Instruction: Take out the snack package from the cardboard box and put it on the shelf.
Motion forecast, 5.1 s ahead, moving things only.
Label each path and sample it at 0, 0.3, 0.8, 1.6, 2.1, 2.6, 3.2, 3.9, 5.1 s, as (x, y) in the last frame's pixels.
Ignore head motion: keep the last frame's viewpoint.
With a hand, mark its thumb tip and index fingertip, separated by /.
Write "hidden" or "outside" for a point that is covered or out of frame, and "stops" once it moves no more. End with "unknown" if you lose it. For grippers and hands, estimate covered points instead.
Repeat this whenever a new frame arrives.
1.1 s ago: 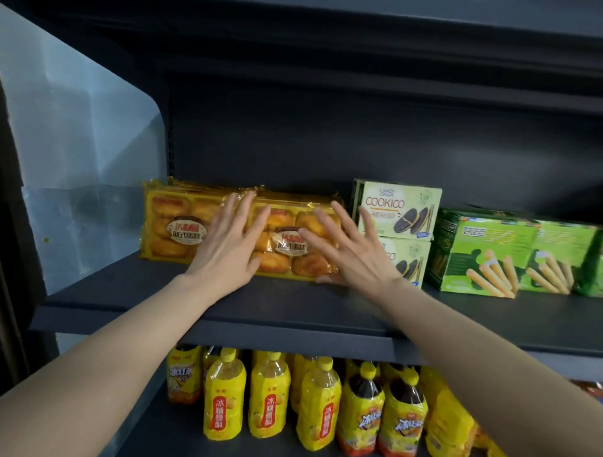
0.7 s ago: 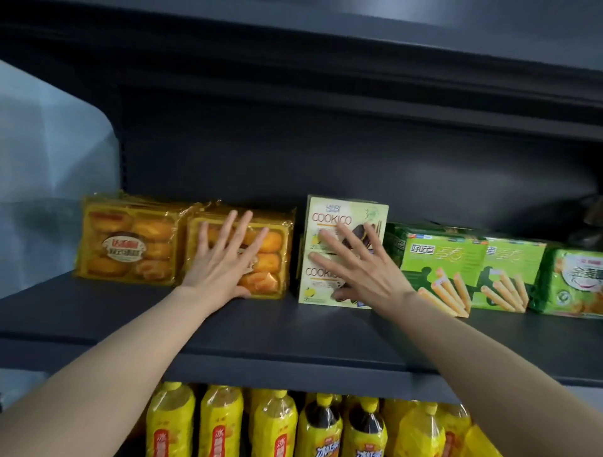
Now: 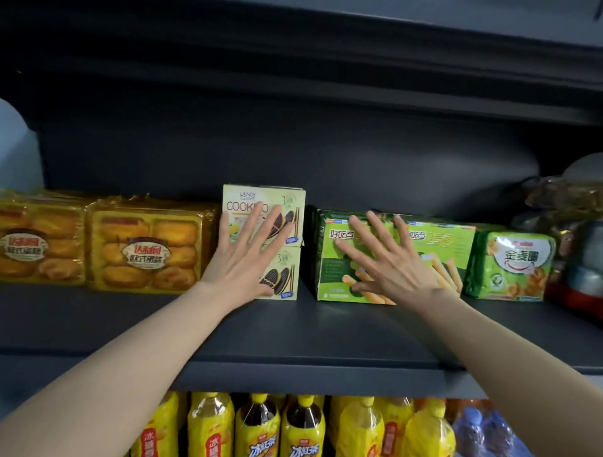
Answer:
left hand: (275, 292)/(286, 220) (274, 294)/(280, 219) (261, 220)/(219, 164) (266, 229)/(230, 175) (279, 266)/(275, 215) (384, 287)/(401, 216) (416, 282)/(430, 218) (486, 264)/(475, 213) (477, 274)/(463, 212)
right hand: (356, 282)/(341, 234) (357, 288)/(340, 236) (296, 198)/(311, 168) (284, 205)/(284, 182) (398, 239)/(388, 226) (465, 278)/(444, 238) (503, 254)/(520, 214) (495, 261)/(501, 230) (499, 239)/(498, 235)

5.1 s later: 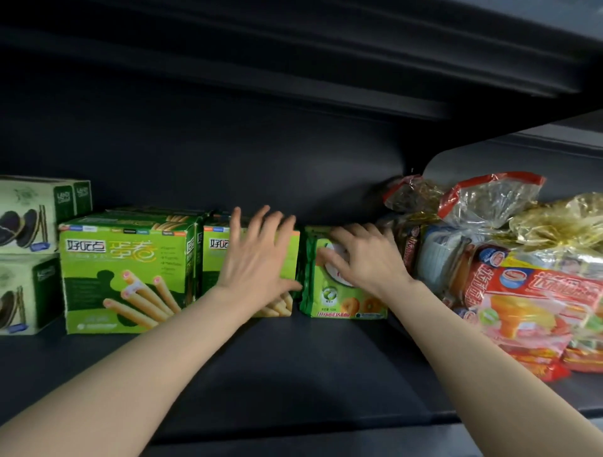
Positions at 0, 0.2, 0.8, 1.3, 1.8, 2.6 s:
red snack bag with gold top: (523, 306) (523, 306) (523, 306) (511, 308) (504, 305) (499, 299)
left hand: (300, 289)/(287, 215) (276, 288)/(278, 213) (572, 254)/(508, 214) (568, 225)/(512, 203) (530, 204)/(517, 211) (515, 323)/(481, 232)
right hand: (325, 247)/(338, 242) (324, 268)/(335, 245) outside/(578, 183) (582, 204)/(577, 211) outside/(600, 221) (588, 258)/(586, 256)

